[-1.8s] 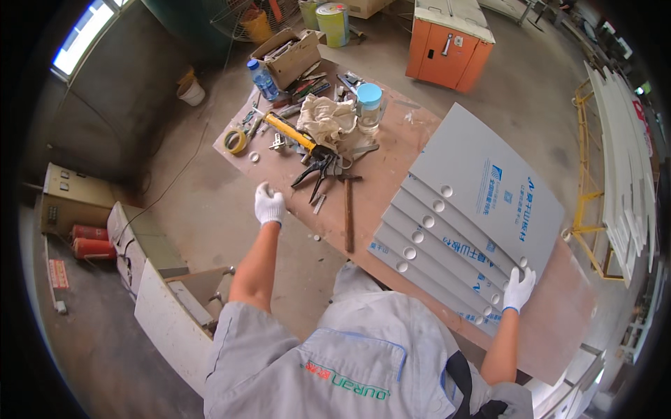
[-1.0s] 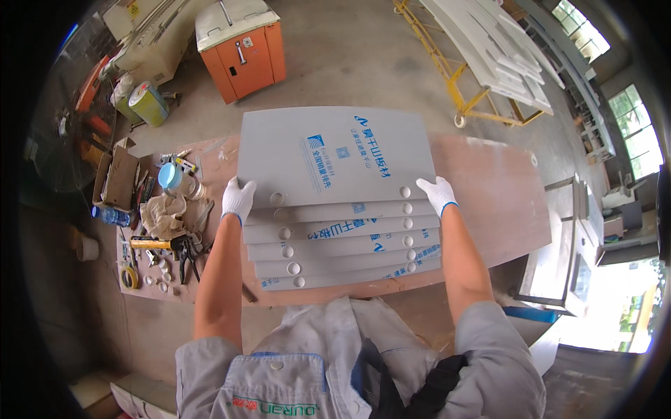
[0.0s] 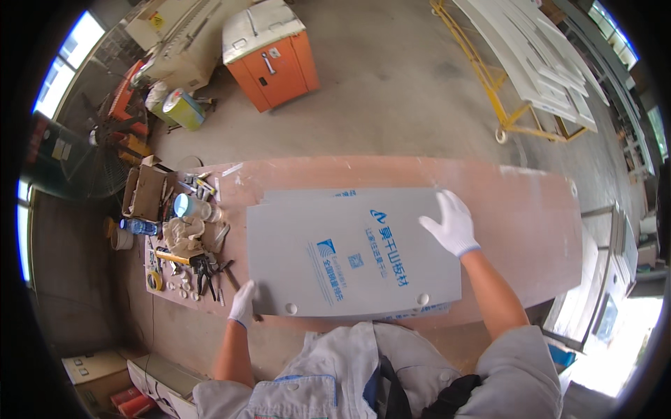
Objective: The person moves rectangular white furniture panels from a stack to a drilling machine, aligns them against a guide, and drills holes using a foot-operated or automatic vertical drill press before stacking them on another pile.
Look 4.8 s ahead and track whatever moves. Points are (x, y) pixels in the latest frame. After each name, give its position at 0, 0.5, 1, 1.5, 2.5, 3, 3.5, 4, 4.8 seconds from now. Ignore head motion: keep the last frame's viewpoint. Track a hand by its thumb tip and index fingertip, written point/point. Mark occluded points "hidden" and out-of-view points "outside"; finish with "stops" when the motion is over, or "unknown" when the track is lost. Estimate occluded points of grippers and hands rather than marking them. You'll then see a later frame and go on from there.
stack of drilled grey panels: (354, 253) (351, 264) (357, 265) (389, 286) (480, 282) (529, 267) stops
grey panel with lengthwise blue print: hidden hidden hidden (599, 324) (599, 324) (599, 324) (599, 324) (601, 329) (604, 341)
left hand: (255, 283)/(260, 284) (264, 287)/(270, 293) (266, 231)/(273, 232) (287, 225)/(289, 227) (381, 239)/(380, 239) (457, 216)/(441, 219) (575, 252)/(578, 246) (584, 304)/(586, 293) (585, 315)/(579, 321)
right hand: (426, 219)/(441, 205) (349, 223)/(372, 215) (448, 276)/(441, 277) (443, 325)/(438, 320) (518, 312)/(510, 309) (558, 291)/(551, 292) (564, 340)/(559, 341) (567, 342)/(562, 347) (579, 352)/(573, 354)

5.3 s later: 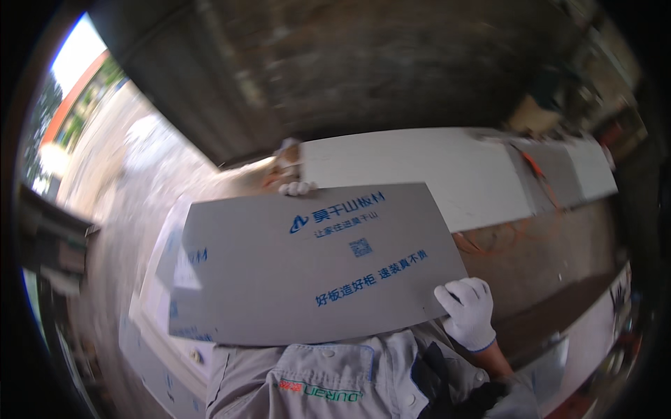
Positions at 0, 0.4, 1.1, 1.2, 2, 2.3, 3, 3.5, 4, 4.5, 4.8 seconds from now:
grey panel with lengthwise blue print: (315, 267) (395, 253) (487, 69) (458, 94) (542, 171) (560, 165) (582, 172) (570, 173) (554, 170) (544, 154) (542, 154)
orange air blow gun: (530, 163) (530, 163) (530, 163) (530, 163) (599, 189) (594, 230) (598, 224) (590, 202) (572, 186) (569, 176) (570, 176)
left hand: (262, 225)/(275, 217) (311, 185)/(322, 182) (394, 125)/(386, 101) (431, 160)/(422, 129) (523, 190)/(519, 181) (547, 175)/(540, 164) (563, 180)/(559, 175) (558, 205)/(557, 197) (510, 228)/(496, 207) (504, 208)/(488, 191) (503, 209)/(486, 191)
right hand: (450, 312)/(442, 293) (460, 329)/(478, 312) (491, 242)/(488, 232) (484, 224)/(478, 208) (590, 203)/(581, 201) (583, 245)/(583, 250) (591, 240)/(589, 242) (588, 217)/(586, 218) (568, 199)/(569, 196) (564, 189)/(564, 184) (564, 189)/(565, 185)

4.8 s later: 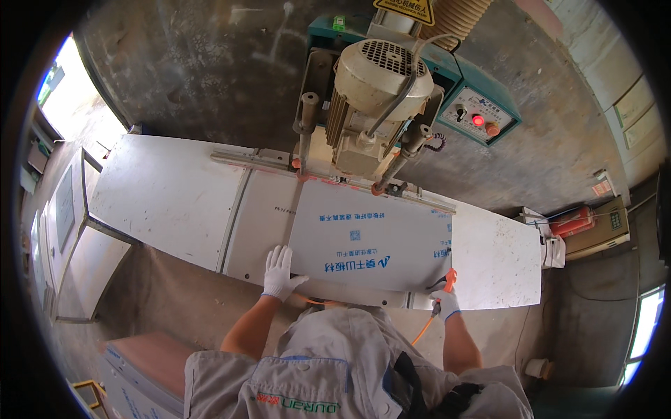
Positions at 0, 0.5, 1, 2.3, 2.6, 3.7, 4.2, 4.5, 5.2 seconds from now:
grey panel with lengthwise blue print: (370, 237) (373, 239) (377, 241) (313, 227) (280, 222) (279, 218) (280, 220) (290, 224) (243, 256)
orange air blow gun: (450, 280) (415, 304) (442, 300) (393, 277) (356, 275) (359, 274) (408, 289) (425, 304) (411, 286)
left hand: (305, 279)/(288, 249) (305, 279)/(288, 250) (299, 278)/(281, 253) (240, 266)/(217, 244) (211, 257)/(192, 234) (207, 256)/(187, 233) (243, 277)/(228, 261) (356, 299)/(347, 278) (290, 331)/(267, 338)
right hand: (435, 292)/(441, 287) (408, 325)/(408, 323) (431, 317)/(433, 319) (382, 294)/(385, 287) (351, 296)/(354, 283) (356, 291)/(355, 285) (396, 305)/(399, 306) (416, 317)/(420, 316) (410, 298)/(414, 297)

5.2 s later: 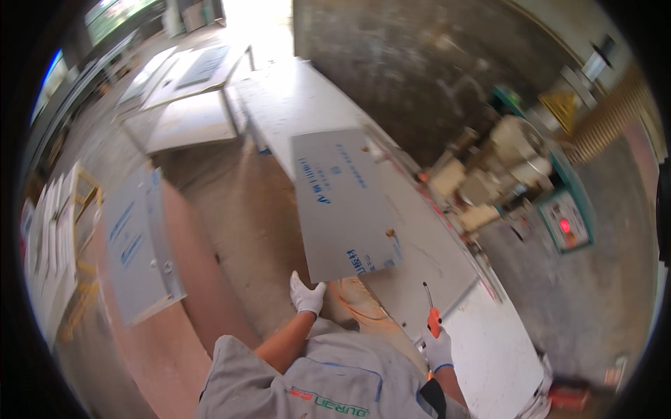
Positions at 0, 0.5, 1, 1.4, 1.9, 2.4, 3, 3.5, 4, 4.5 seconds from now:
grey panel with lengthwise blue print: (344, 204) (330, 217) (278, 363) outside outside outside stops
grey panel with crosswise blue print: (202, 66) (202, 66) (202, 66) (202, 66) (202, 66) (202, 66) (202, 66) (202, 66) (202, 66) (246, 95)
orange air blow gun: (434, 321) (432, 252) (368, 236) (277, 345) (277, 386) (419, 321) (342, 230) (302, 165) (284, 121) (260, 104)
left hand: (319, 283)/(298, 272) (343, 260)/(345, 259) (290, 366)/(286, 353) outside outside (277, 385)/(254, 380) (235, 257)/(227, 248) (217, 166)/(215, 162) (213, 132)/(208, 133) (213, 118)/(207, 122)
right hand: (422, 333)/(424, 337) (423, 261)/(421, 264) (357, 239)/(349, 237) (287, 365)/(284, 357) (288, 394)/(298, 383) (408, 322)/(408, 331) (336, 240)/(341, 247) (294, 171)/(298, 179) (277, 127)/(280, 132) (254, 106)/(256, 113)

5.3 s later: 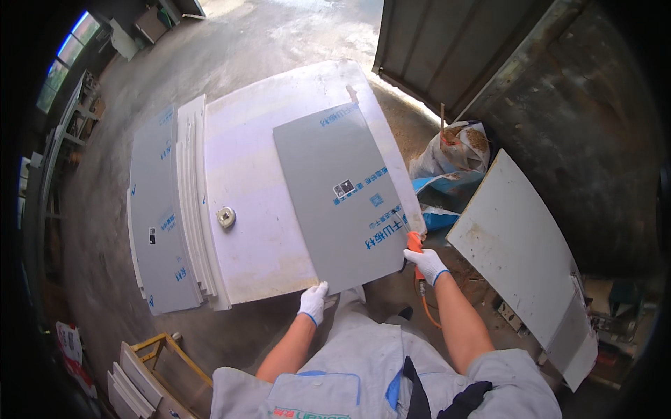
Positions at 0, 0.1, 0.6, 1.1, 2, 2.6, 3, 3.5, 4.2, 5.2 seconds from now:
grey panel with crosswise blue print: (344, 194) (350, 203) (557, 336) (597, 389) (588, 367) (580, 357) (584, 340) (578, 330) (575, 318) (587, 327)
orange air blow gun: (414, 244) (419, 244) (494, 334) (507, 392) (521, 403) (557, 388) (567, 367) (564, 361) (569, 356) (569, 357)
left hand: (323, 283)/(330, 286) (327, 289)/(330, 291) (360, 219)/(381, 210) (548, 256)/(554, 265) (543, 276)/(551, 280) (544, 319)/(546, 316) (530, 332)/(534, 325) (522, 335)/(531, 314) (532, 330)/(538, 311) (531, 329)/(538, 310)
right hand: (407, 254)/(408, 258) (411, 256)/(411, 259) (488, 350)/(493, 341) (502, 391)/(498, 393) (517, 400)/(513, 401) (552, 389)/(551, 386) (562, 367)/(563, 363) (561, 359)/(559, 358) stops

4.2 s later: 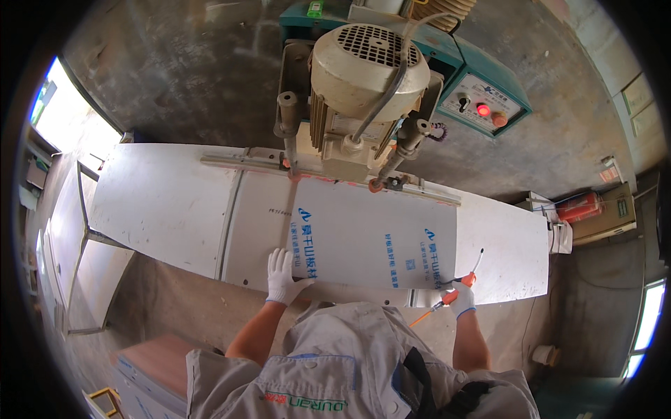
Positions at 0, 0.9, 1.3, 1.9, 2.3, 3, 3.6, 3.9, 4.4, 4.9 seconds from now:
grey panel with crosswise blue print: (373, 235) (375, 236) (374, 236) (374, 238) (378, 245) (274, 225) stops
orange air blow gun: (467, 281) (455, 285) (442, 302) (453, 308) (454, 280) (356, 277) (362, 276) (359, 275) (402, 281) (438, 297)
left hand: (311, 281)/(291, 254) (307, 280)/(288, 253) (305, 281)/(282, 261) (303, 279)/(280, 259) (317, 300)/(296, 284) (204, 260)/(188, 244) (208, 261)/(188, 239) (207, 261)/(188, 238) (283, 289)/(267, 271) (371, 289)/(360, 270)
right hand: (454, 283)/(454, 281) (442, 291)/(443, 290) (434, 314)/(435, 315) (450, 318)/(451, 316) (448, 286)/(450, 280) (351, 290)/(355, 276) (354, 290)/(357, 280) (353, 288)/(357, 280) (394, 289)/(394, 290) (430, 307)/(432, 307)

